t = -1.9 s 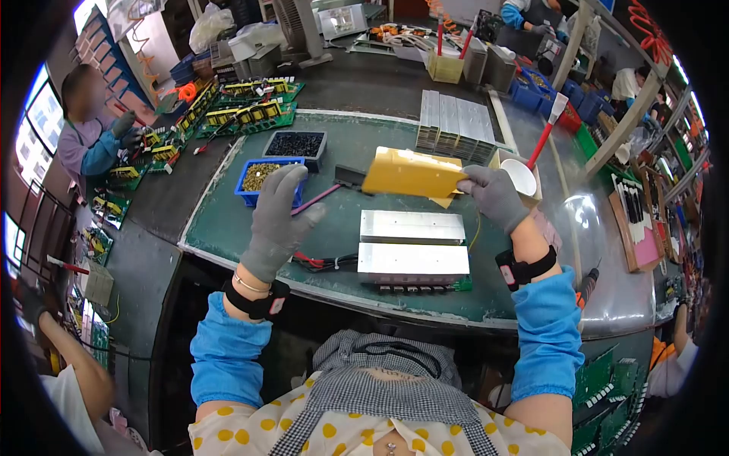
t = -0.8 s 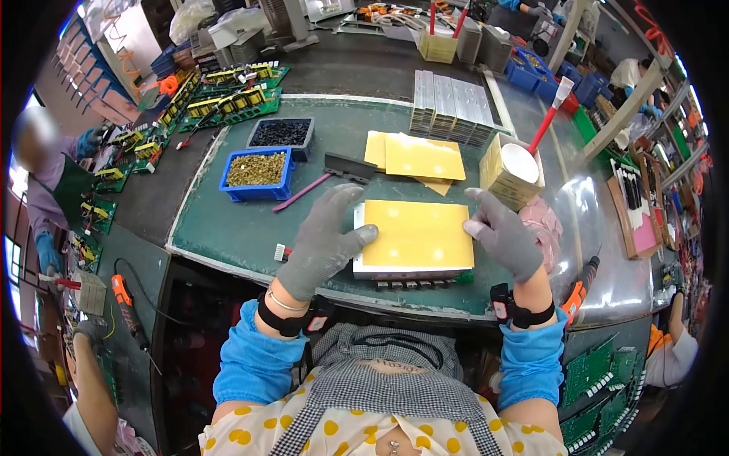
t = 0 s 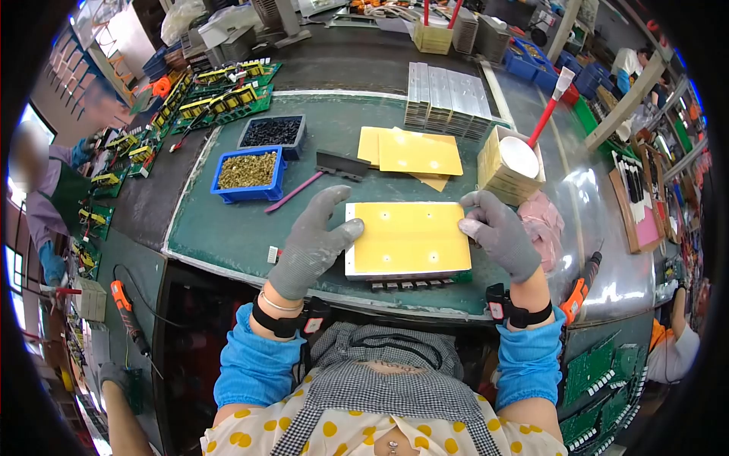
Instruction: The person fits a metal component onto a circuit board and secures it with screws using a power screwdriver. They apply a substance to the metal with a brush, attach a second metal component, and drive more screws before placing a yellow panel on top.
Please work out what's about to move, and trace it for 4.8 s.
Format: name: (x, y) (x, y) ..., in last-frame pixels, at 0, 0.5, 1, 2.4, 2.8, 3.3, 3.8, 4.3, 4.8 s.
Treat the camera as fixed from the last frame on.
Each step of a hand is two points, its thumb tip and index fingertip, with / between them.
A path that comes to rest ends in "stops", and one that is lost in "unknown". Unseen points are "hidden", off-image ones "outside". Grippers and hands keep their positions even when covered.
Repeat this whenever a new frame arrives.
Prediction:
left hand: (358, 225)/(347, 194) (290, 143)/(281, 128) (288, 132)/(290, 126) (367, 205)/(375, 238) (372, 194)/(381, 226) (350, 179)/(366, 190) (303, 200)/(317, 184) (293, 196)/(313, 199) (312, 192)/(334, 218)
right hand: (466, 225)/(465, 207) (493, 221)/(496, 186) (489, 241)/(491, 210) (388, 220)/(385, 178) (392, 212)/(390, 173) (400, 207)/(403, 176) (388, 203)/(387, 187) (386, 206)/(384, 193) (343, 219)/(333, 190)

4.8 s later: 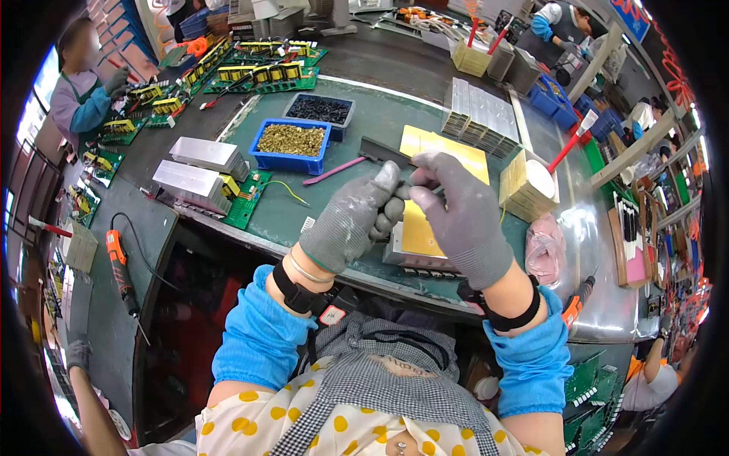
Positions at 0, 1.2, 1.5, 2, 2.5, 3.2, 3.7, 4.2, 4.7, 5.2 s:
left hand: (387, 164)/(400, 193) (362, 166)/(373, 161) (367, 167)/(379, 164) (376, 169)/(392, 186) (404, 195)/(409, 213) (361, 189)/(371, 174) (356, 192)/(371, 176) (365, 188)/(385, 182) (392, 189)/(411, 203) (409, 194)/(417, 217)
right hand: (421, 191)/(421, 162) (473, 200)/(476, 188) (472, 199)/(475, 194) (471, 201)/(475, 189) (418, 208)/(419, 190) (438, 236)/(438, 227) (438, 239)/(438, 232) (429, 243)/(433, 232) (432, 211)/(431, 188) (429, 208)/(428, 184)

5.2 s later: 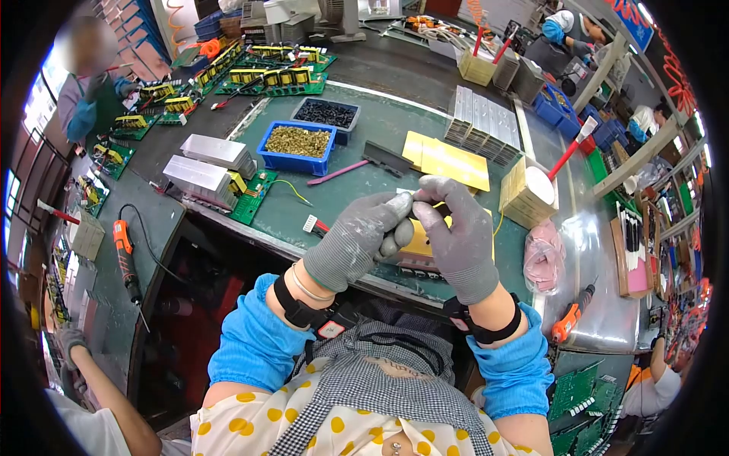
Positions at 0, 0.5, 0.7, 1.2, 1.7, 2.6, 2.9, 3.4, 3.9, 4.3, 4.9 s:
green circuit board with red capacitors: hidden hidden hidden hidden hidden (576, 390) (576, 390) (576, 390) (564, 386) (576, 372) (637, 285)
small black spacer: hidden (477, 226) (477, 235) (467, 246) (466, 247) (479, 251) (479, 251) hidden hidden hidden hidden
left hand: (404, 193)/(412, 214) (291, 68)/(328, 89) (294, 58)/(330, 78) (383, 278)/(383, 167) (398, 271)/(387, 170) (412, 283)/(381, 172) (511, 343)/(524, 291) (567, 374)/(554, 375) (580, 374)/(570, 374) (576, 363)/(569, 360) (502, 244)/(511, 215)
right hand: (423, 206)/(423, 183) (489, 224)/(489, 212) (488, 234)/(487, 223) (477, 242)/(476, 233) (473, 246)/(474, 237) (543, 303)/(538, 300) (558, 386)/(545, 371) (554, 406)/(543, 401) (531, 415)/(537, 372) (545, 377)/(541, 334) (592, 325)/(614, 265)

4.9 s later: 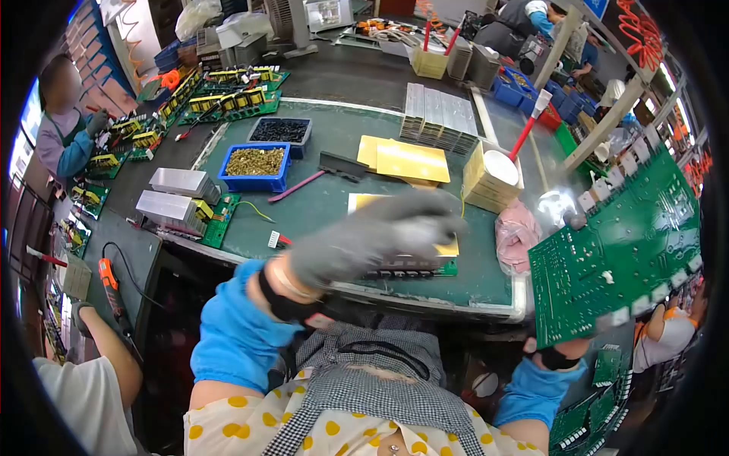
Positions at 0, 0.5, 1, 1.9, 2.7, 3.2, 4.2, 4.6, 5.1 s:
green circuit board with red capacitors: (617, 251) (422, 231) (420, 222) (419, 225) (417, 227) (417, 228) (398, 236) stops
red and black cable with white connector: (280, 241) (280, 241) (280, 241) (280, 241) (280, 241) (280, 241) (280, 241) (303, 251) (306, 224)
left hand: (435, 233)/(454, 202) (342, 249)/(338, 155) (377, 252)/(378, 173) (387, 261)/(378, 180) (386, 270)/(377, 185) (380, 266)/(367, 196) (365, 223)/(343, 167) (279, 246)/(268, 239) (277, 213)/(291, 206)
right hand: (570, 301)/(587, 234) (470, 261)/(449, 185) (462, 251)/(435, 188) (452, 260)/(435, 186) unknown

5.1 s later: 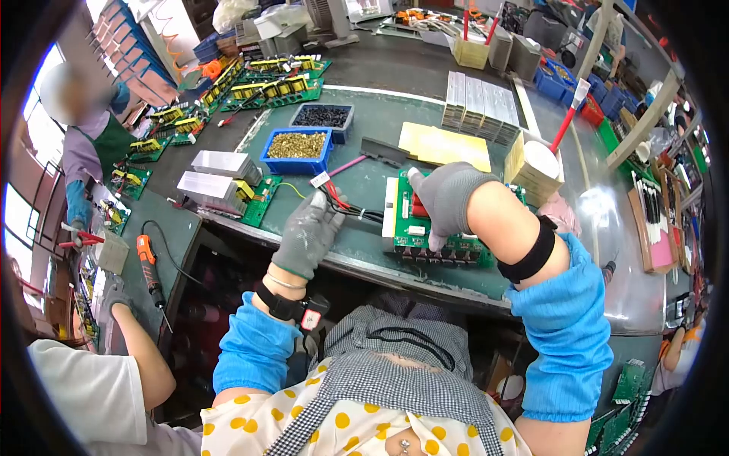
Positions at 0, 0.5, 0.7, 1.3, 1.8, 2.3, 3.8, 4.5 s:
red and black cable with white connector: (343, 204) (367, 196) hidden hidden hidden hidden (391, 205) (391, 201)
left hand: (316, 194)/(330, 188) (357, 177)/(362, 183) (388, 195)/(380, 204) (406, 196)/(393, 199) (408, 200)/(397, 196) (408, 213)/(401, 201) (371, 204)/(372, 199) (379, 215)/(381, 198)

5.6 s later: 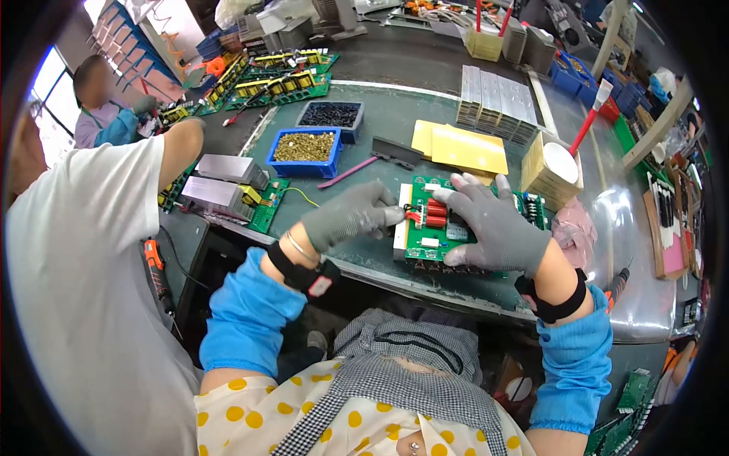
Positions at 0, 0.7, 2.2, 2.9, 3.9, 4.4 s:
orange and black power screwdriver: (615, 288) (615, 288) (615, 288) (601, 308) (571, 244) (541, 217)
left hand: (403, 215)/(394, 211) (329, 152)/(319, 141) (308, 134)/(315, 131) (329, 157)/(342, 156) (350, 193)/(370, 208) (366, 201)/(382, 212)
right hand: (448, 260)/(439, 190) (448, 262)/(439, 191) (447, 263)/(438, 192) (617, 288)/(616, 273) (639, 244)/(609, 134) (578, 196)/(572, 137)

